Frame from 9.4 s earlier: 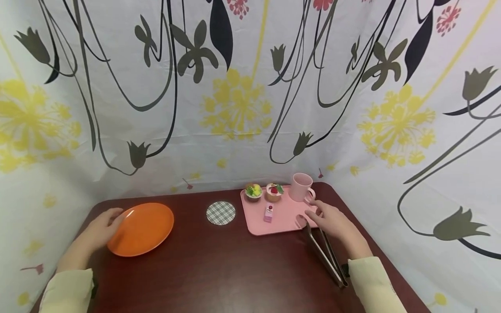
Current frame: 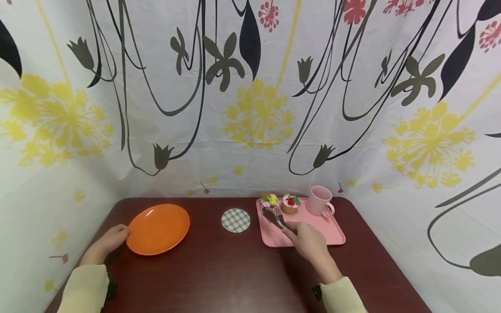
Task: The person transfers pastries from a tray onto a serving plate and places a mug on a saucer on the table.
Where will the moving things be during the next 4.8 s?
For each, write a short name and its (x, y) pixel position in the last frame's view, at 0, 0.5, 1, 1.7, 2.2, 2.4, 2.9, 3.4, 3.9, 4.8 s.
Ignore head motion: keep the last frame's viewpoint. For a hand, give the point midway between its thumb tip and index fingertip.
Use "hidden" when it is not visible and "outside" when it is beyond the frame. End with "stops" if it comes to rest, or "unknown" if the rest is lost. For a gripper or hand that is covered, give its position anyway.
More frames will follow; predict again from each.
metal tongs: (279, 222) (261, 216) (241, 213) (210, 212) (187, 209) (183, 209) (182, 208) (181, 209) (182, 211) (181, 215)
pink rectangular cake slice: (267, 206) (247, 200) (226, 198) (193, 199) (171, 198) (168, 200) (165, 200) (166, 204) (167, 207) (168, 211)
right hand: (288, 233) (267, 222) (248, 217) (215, 215) (195, 213) (191, 216) stops

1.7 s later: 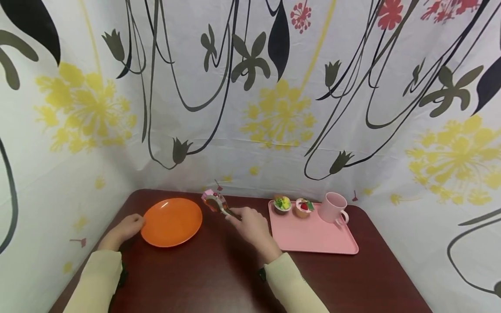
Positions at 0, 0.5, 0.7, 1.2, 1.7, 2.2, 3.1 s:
metal tongs: (225, 210) (204, 204) (200, 204) (198, 202) (197, 204) (197, 206) (197, 209)
pink rectangular cake slice: (210, 195) (189, 192) (185, 194) (183, 194) (183, 197) (184, 201) (185, 204)
right hand: (231, 213) (211, 209) (207, 211) stops

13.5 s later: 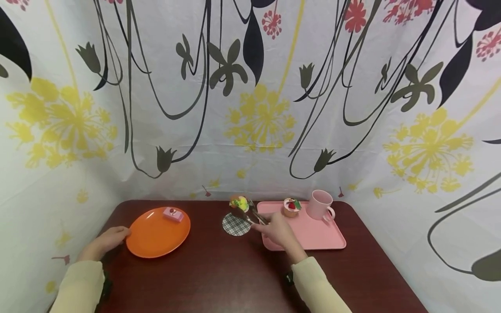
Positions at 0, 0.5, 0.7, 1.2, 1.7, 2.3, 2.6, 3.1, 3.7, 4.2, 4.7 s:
metal tongs: (253, 217) (239, 216) (233, 215) (211, 214) (193, 216) (179, 220) (173, 223) (168, 225) (161, 225) (160, 227) (158, 228)
cupcake with yellow and green topping: (240, 204) (227, 202) (220, 201) (197, 200) (178, 203) (165, 211) (160, 213) (156, 215) (151, 216) stops
right hand: (259, 225) (245, 219) (239, 219) (217, 218) (199, 219) (187, 224) (181, 226) (177, 227) (171, 229) (168, 230) (168, 232)

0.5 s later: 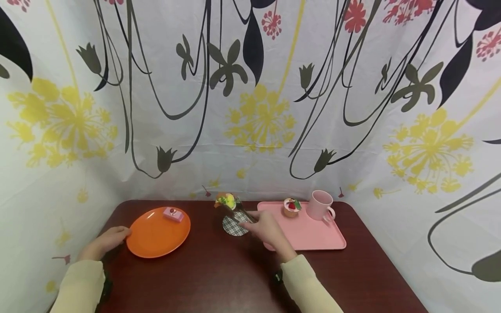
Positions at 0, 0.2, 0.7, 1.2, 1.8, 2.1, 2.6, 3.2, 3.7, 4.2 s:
metal tongs: (239, 216) (233, 215) (211, 214) (193, 216) (179, 220) (173, 223) (169, 225) (161, 225) (160, 227) (158, 228)
cupcake with yellow and green topping: (227, 202) (220, 201) (197, 201) (178, 204) (166, 211) (160, 213) (156, 215) (151, 216) stops
right hand: (245, 219) (239, 219) (217, 218) (199, 219) (187, 224) (181, 226) (177, 227) (171, 229) (168, 230) (168, 232)

